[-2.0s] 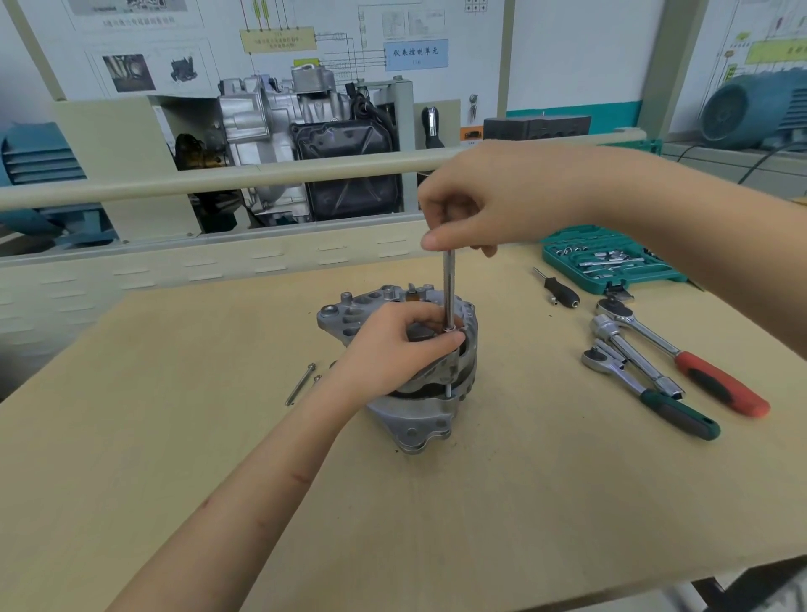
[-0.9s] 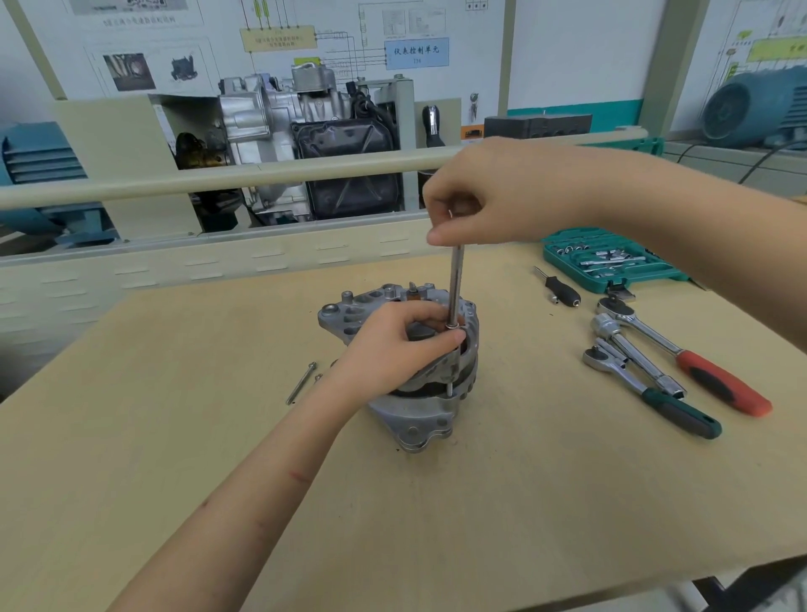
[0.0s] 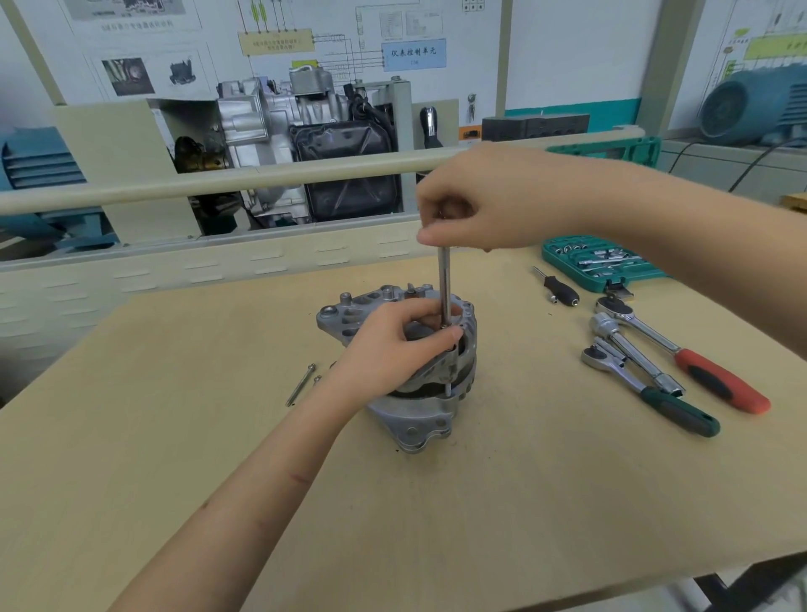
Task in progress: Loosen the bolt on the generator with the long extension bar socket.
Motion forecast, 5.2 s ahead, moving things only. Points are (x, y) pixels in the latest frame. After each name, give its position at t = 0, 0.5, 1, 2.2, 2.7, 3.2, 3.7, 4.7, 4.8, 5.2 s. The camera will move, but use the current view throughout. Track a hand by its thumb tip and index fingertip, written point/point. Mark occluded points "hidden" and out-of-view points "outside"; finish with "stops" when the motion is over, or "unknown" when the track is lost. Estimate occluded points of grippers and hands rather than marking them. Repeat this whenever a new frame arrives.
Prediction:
right hand: (412, 230)/(429, 234) (422, 247)/(405, 224) (407, 231)/(433, 228) (435, 241)/(415, 236) (413, 240)/(435, 227) (427, 228)/(433, 232) (417, 240)/(423, 234) (424, 229)/(401, 198) (415, 229)/(431, 221) (419, 226)/(422, 225)

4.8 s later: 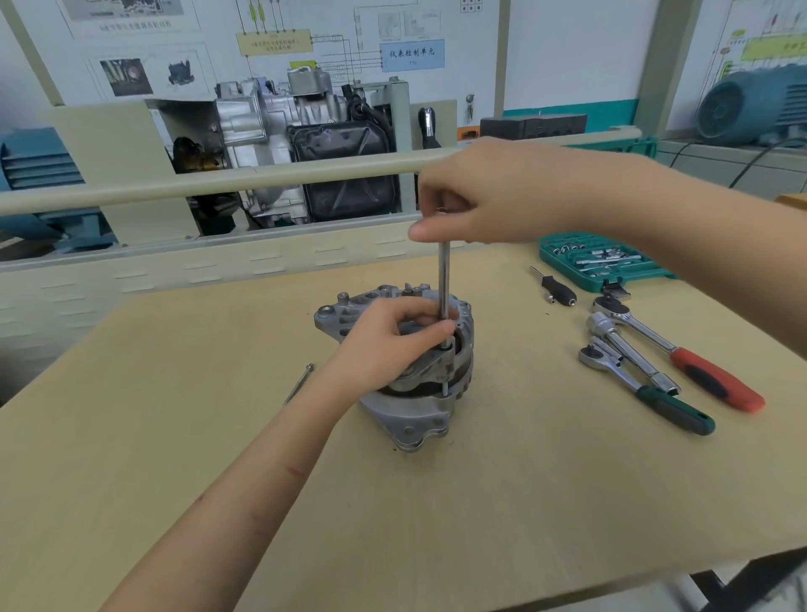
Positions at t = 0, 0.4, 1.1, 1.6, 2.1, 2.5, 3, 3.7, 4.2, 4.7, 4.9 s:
long extension bar: (444, 266) (439, 269) (445, 268) (438, 267) (438, 252) (443, 259) (439, 201) (461, 210) (461, 216) (468, 219) (472, 220)
silver generator: (419, 370) (419, 370) (419, 370) (419, 370) (419, 370) (419, 370) (419, 370) (419, 370) (419, 370) (391, 358) (394, 360)
long bolt: (445, 384) (445, 384) (445, 384) (445, 384) (445, 384) (446, 384) (437, 322) (277, 416) (280, 407) stops
small socket: (444, 322) (443, 325) (445, 324) (443, 325) (438, 318) (446, 326) (428, 272) (442, 288) (444, 293) (451, 295) (459, 297)
left hand: (458, 318)/(469, 310) (455, 325)/(463, 314) (458, 325)/(465, 308) (456, 325)/(464, 312) (455, 330)/(458, 321) (454, 335)/(450, 333) (438, 285)/(438, 263) (293, 380)/(285, 369) (301, 375)/(292, 372) (323, 294)/(356, 299) (328, 317)/(353, 318)
right hand: (410, 229)/(427, 221) (415, 226)/(418, 225) (424, 221)/(419, 227) (413, 235)/(414, 231) (426, 204)/(418, 210) (429, 213)/(427, 221) (438, 132)/(422, 135) (463, 151)/(447, 155) (461, 160)/(446, 165) (469, 164)/(451, 169) (472, 164)/(454, 166)

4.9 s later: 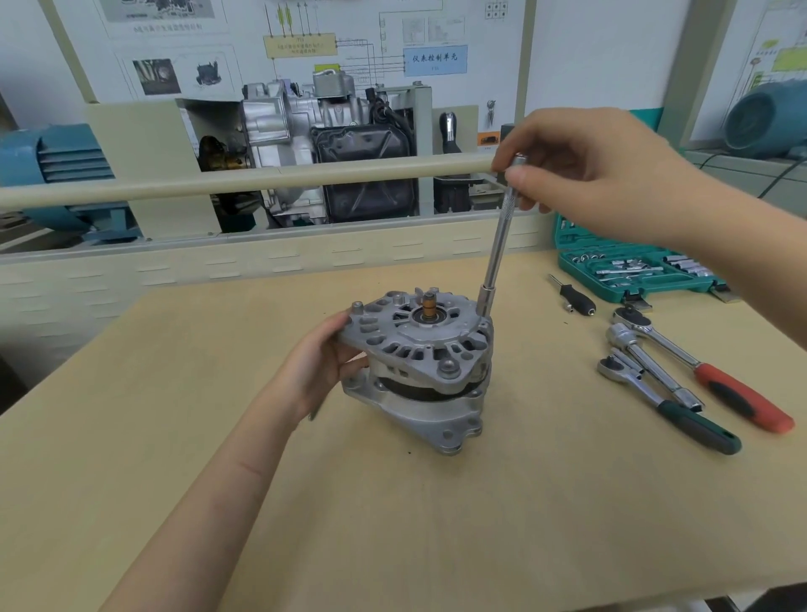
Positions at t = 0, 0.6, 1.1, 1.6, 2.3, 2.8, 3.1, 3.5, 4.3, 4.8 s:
long extension bar: (502, 225) (488, 235) (480, 244) (440, 278) (439, 294) (438, 293) (435, 297) (440, 328) (419, 294) (421, 291)
silver generator: (422, 362) (436, 361) (440, 363) (441, 350) (452, 355) (452, 355) (452, 355) (446, 354) (447, 362) (443, 360)
small socket: (485, 302) (473, 310) (466, 321) (434, 348) (438, 352) (439, 354) (439, 353) (439, 352) (421, 353) (416, 349)
left hand: (348, 316)/(373, 319) (353, 308)/(384, 315) (373, 321)/(393, 309) (414, 375)/(408, 343) (449, 333)/(456, 325) (454, 334)/(453, 329) (452, 338)/(445, 342) (478, 362)/(451, 331) (462, 371)/(446, 329) (451, 374)/(442, 317)
right hand: (505, 169)/(487, 170) (486, 182)/(468, 182) (476, 190)/(457, 189) (433, 235)/(417, 234) (409, 253)/(408, 262) (414, 254)/(415, 263) (408, 233)/(417, 273) (416, 240)/(447, 267) (400, 233)/(427, 286) (411, 235)/(435, 275)

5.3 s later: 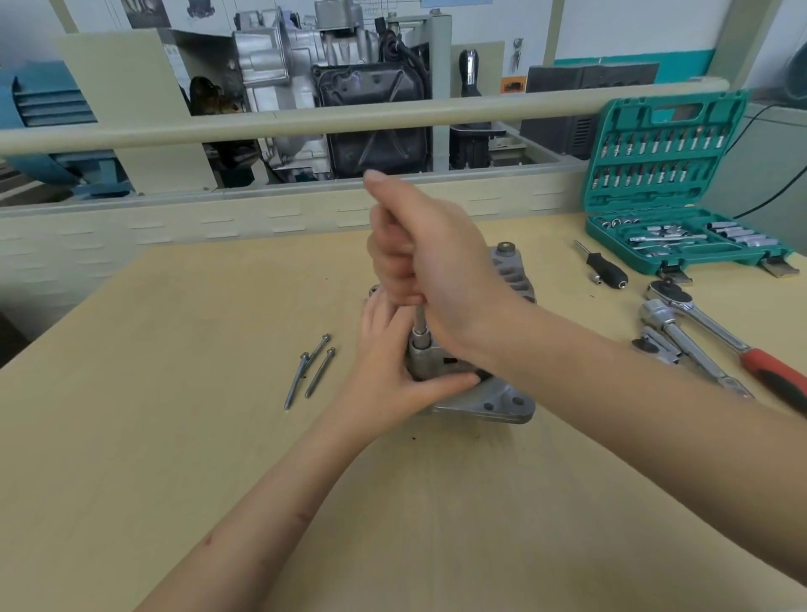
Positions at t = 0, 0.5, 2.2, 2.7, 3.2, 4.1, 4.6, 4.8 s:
long extension bar: (420, 315) (415, 306) (415, 294) (414, 272) (423, 261) (416, 255) (414, 254) (407, 254)
silver generator: (451, 357) (457, 344) (464, 337) stops
left hand: (480, 364)/(460, 307) (474, 360)/(455, 303) (436, 327)/(438, 331) (422, 325)/(437, 311) (439, 330)/(427, 331) (427, 324)/(437, 325) (434, 325)/(423, 336) (435, 323)/(413, 333)
right hand: (363, 187)/(419, 244) (368, 185)/(437, 213) unknown

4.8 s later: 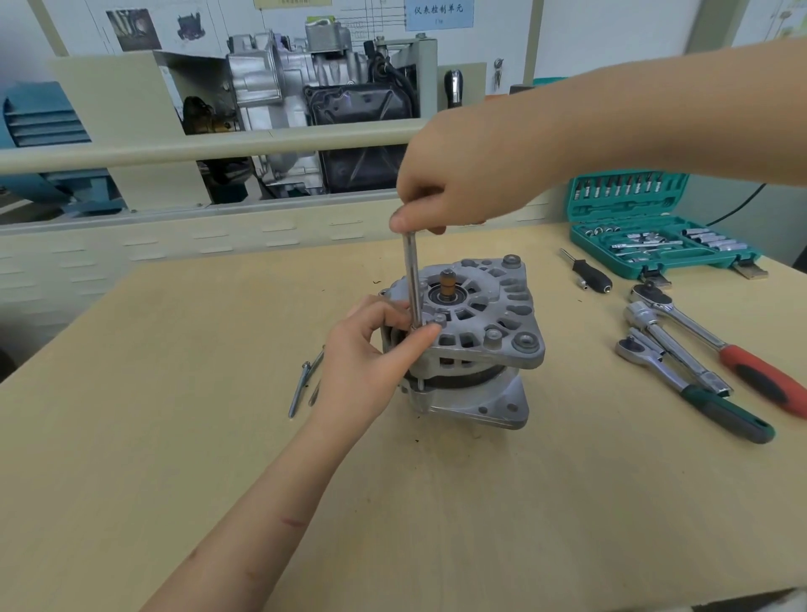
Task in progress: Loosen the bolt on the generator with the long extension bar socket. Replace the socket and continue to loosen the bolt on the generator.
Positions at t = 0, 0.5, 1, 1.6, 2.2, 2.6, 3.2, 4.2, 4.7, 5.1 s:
long extension bar: (411, 262) (420, 257) (438, 245) (475, 270) (463, 271) (465, 237) (489, 210) outside (754, 347) (759, 371)
small socket: hidden hidden hidden hidden hidden (419, 335) (423, 334) (564, 378) (624, 397) (626, 379)
left hand: (437, 327)/(418, 336) (432, 316)/(447, 320) (447, 315)/(428, 333) (429, 298)/(456, 305) (423, 316)/(421, 322) (433, 303)/(412, 321) (433, 255)/(458, 250) (691, 235)/(669, 296) (639, 403)/(652, 383) (636, 380)/(645, 375)
right hand: (375, 222)/(435, 235) (387, 227)/(405, 230) (401, 228)/(393, 241) (367, 200)/(431, 237) (359, 193)/(407, 237) (514, 190)/(502, 204) (626, 344)/(629, 331) (768, 123)/outside (748, 302)/(730, 292) (705, 367)/(693, 359)

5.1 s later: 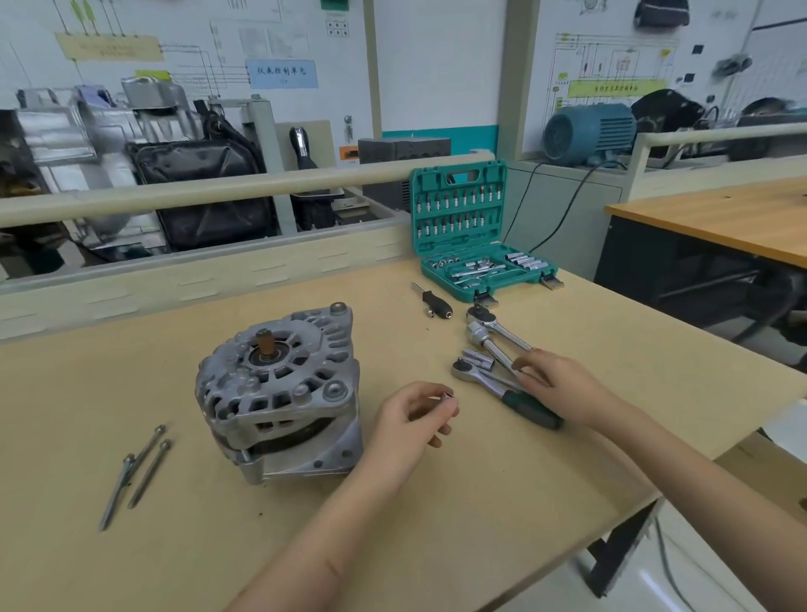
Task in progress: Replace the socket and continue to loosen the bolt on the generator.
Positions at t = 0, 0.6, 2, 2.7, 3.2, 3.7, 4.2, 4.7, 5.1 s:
long extension bar: (507, 380) hidden hidden (480, 347) stops
green-handled ratchet: (507, 394) (507, 394) (507, 394) (490, 385) (518, 413) (504, 425) (497, 435) (494, 445) (494, 448)
small socket: (446, 400) (436, 389) (459, 394) (455, 381) stops
short extension bar: hidden hidden (487, 345) (426, 390) (439, 382) (437, 404) (436, 428) (424, 406) (426, 406)
deep socket: (478, 360) (478, 360) (478, 360) (478, 360) (478, 360) (478, 360) (478, 360) (456, 354) (441, 351)
left hand: (452, 399)/(456, 395) (444, 386)/(451, 382) (477, 390)/(460, 357) (416, 377)/(420, 371) (434, 373)/(433, 369) (445, 377)/(453, 376) (433, 395)/(443, 394) (433, 398)/(440, 399) (427, 394)/(441, 392)
right hand: (516, 372)/(509, 367) (467, 350)/(476, 342) (479, 343)/(479, 333) (481, 377)/(478, 367) (472, 352)/(475, 384) (453, 367)/(470, 404) (441, 386)/(461, 414) (478, 342)/(476, 340) (436, 343)/(440, 358)

